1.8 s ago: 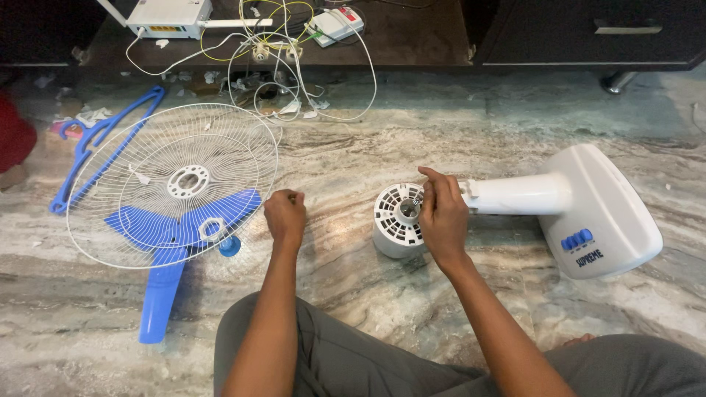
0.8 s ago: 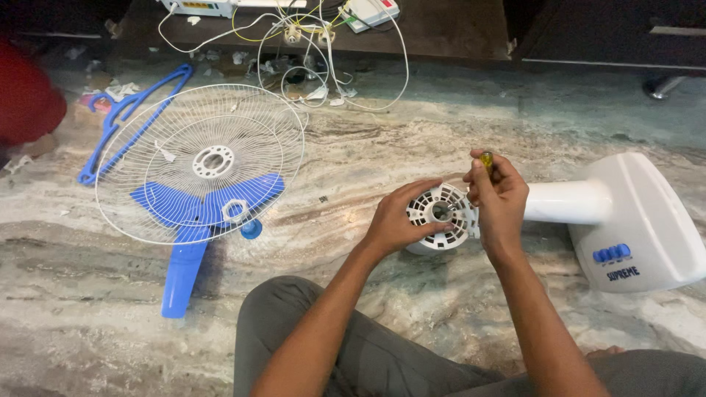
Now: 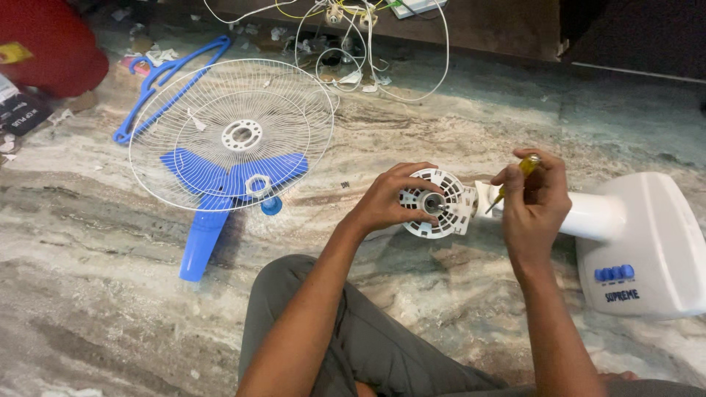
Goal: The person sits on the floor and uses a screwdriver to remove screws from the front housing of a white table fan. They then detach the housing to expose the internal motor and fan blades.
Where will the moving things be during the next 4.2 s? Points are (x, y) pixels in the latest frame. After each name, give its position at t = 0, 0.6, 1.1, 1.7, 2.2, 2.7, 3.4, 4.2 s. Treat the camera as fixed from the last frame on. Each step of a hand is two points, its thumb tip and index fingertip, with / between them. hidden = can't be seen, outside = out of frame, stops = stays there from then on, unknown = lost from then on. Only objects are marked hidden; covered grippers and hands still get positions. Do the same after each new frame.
yellow-handled screwdriver: (513, 182) (468, 193) (470, 195) (465, 195) (457, 197) (452, 196) (459, 196) (453, 192)
left hand: (434, 227)/(441, 188) (441, 235)/(446, 176) (441, 235)/(446, 177) (437, 226)/(445, 172) stops
right hand: (511, 165)/(518, 155) (468, 183)/(481, 180) (464, 186)/(484, 181) (458, 184)/(473, 185) (441, 193)/(453, 189) (437, 195)/(451, 188) (444, 191)/(455, 172) (431, 196)/(451, 173)

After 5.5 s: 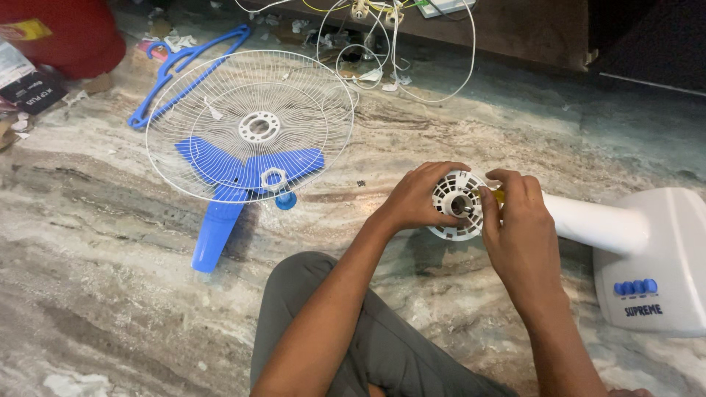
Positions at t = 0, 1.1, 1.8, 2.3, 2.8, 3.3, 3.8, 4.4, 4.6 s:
yellow-handled screwdriver: (493, 196) (473, 195) (489, 197) (491, 200) (486, 200) (484, 200) (490, 201) stops
right hand: (482, 189)/(492, 178) (476, 203)/(473, 187) (487, 199)/(494, 189) (479, 198)/(501, 181) (489, 201)/(495, 197) (500, 211)/(485, 198) (496, 208)/(497, 196) (477, 214)/(487, 200) (495, 202)/(501, 204)

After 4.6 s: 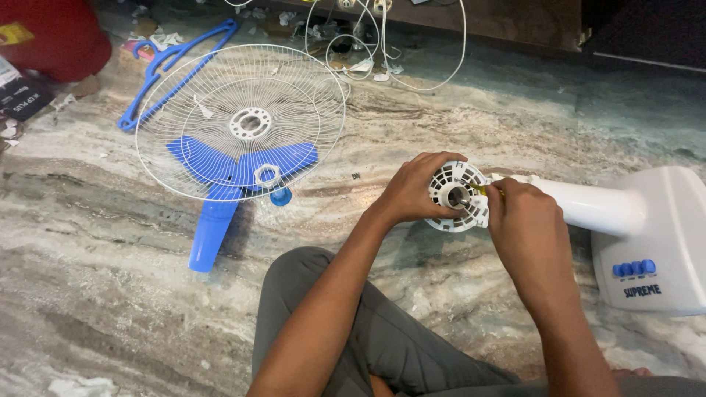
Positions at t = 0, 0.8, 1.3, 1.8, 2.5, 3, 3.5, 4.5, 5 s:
right hand: (488, 187)/(494, 188) (481, 198)/(469, 180) (478, 187)/(481, 182) (482, 199)/(471, 181) (485, 191)/(486, 183) (476, 191)/(480, 175) (477, 190)/(482, 185) (477, 195)/(478, 184) (473, 202)/(475, 185)

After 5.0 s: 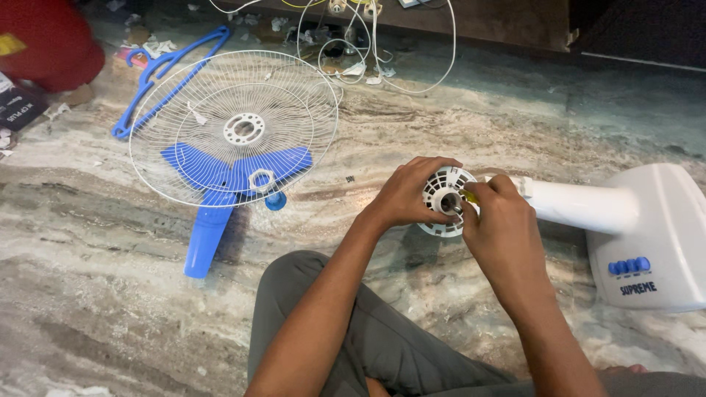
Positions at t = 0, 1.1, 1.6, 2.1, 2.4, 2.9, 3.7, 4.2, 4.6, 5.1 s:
yellow-handled screwdriver: (469, 195) (480, 203) (470, 201) (467, 201) (472, 199) (462, 198) (467, 193) (475, 198) (483, 204) (465, 199)
right hand: (465, 205)/(467, 187) (468, 198)/(477, 192) (469, 205)/(465, 191) (471, 208)/(466, 193) (466, 206)/(472, 181) (471, 215)/(461, 207) (471, 190)/(477, 187) (458, 204)/(466, 175) (484, 214)/(486, 198) (461, 202)/(451, 189)

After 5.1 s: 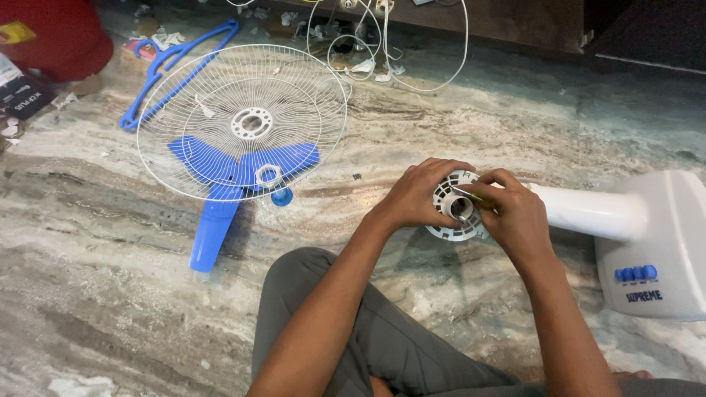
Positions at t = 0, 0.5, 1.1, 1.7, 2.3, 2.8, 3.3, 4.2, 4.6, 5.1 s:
yellow-handled screwdriver: (475, 198) (472, 193) (472, 192) (494, 189) (448, 211) (442, 216) (444, 214) (513, 192) (468, 212) (453, 220)
white table fan body: (585, 212) (585, 211) (584, 210) (580, 202) (569, 201) (569, 201) (569, 201) (582, 206) (576, 199) (573, 201)
small metal screw: hidden hidden hidden (486, 168) (429, 193) hidden hidden (350, 180) stops
left hand: (460, 227)/(473, 172) (461, 228)/(473, 170) (461, 227)/(471, 169) (459, 183)/(448, 151) (422, 191)/(424, 190) (350, 172)/(343, 173) (349, 175)/(340, 173) (457, 222)/(441, 134) (448, 213)/(448, 146) (449, 211)/(445, 148)
right hand: (471, 202)/(462, 188) (474, 198)/(461, 185) (475, 198)/(474, 183) (480, 180)/(489, 175) (428, 203)/(430, 190) (425, 208)/(425, 195) (428, 208)/(427, 196) (495, 177)/(502, 178) (465, 219)/(463, 213) (443, 224)/(451, 218)

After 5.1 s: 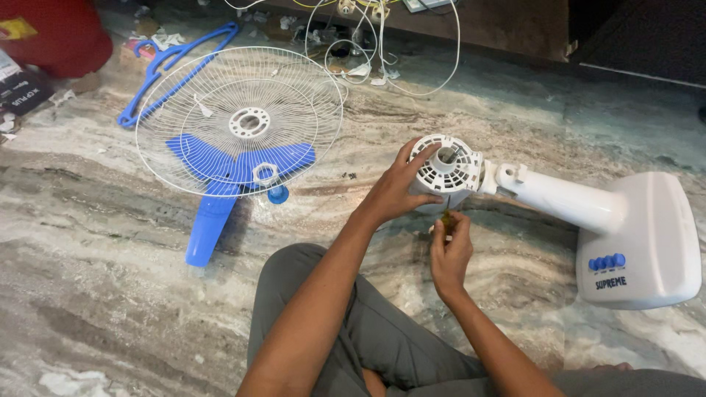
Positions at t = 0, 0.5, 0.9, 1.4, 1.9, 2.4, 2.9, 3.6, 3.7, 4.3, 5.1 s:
left hand: (443, 208)/(440, 146) (442, 208)/(439, 151) (444, 208)/(441, 151) (445, 205)/(438, 148) (444, 210)/(440, 152) (440, 206)/(436, 150) (442, 210)/(442, 151) (443, 210)/(430, 134) (444, 210)/(427, 135) stops

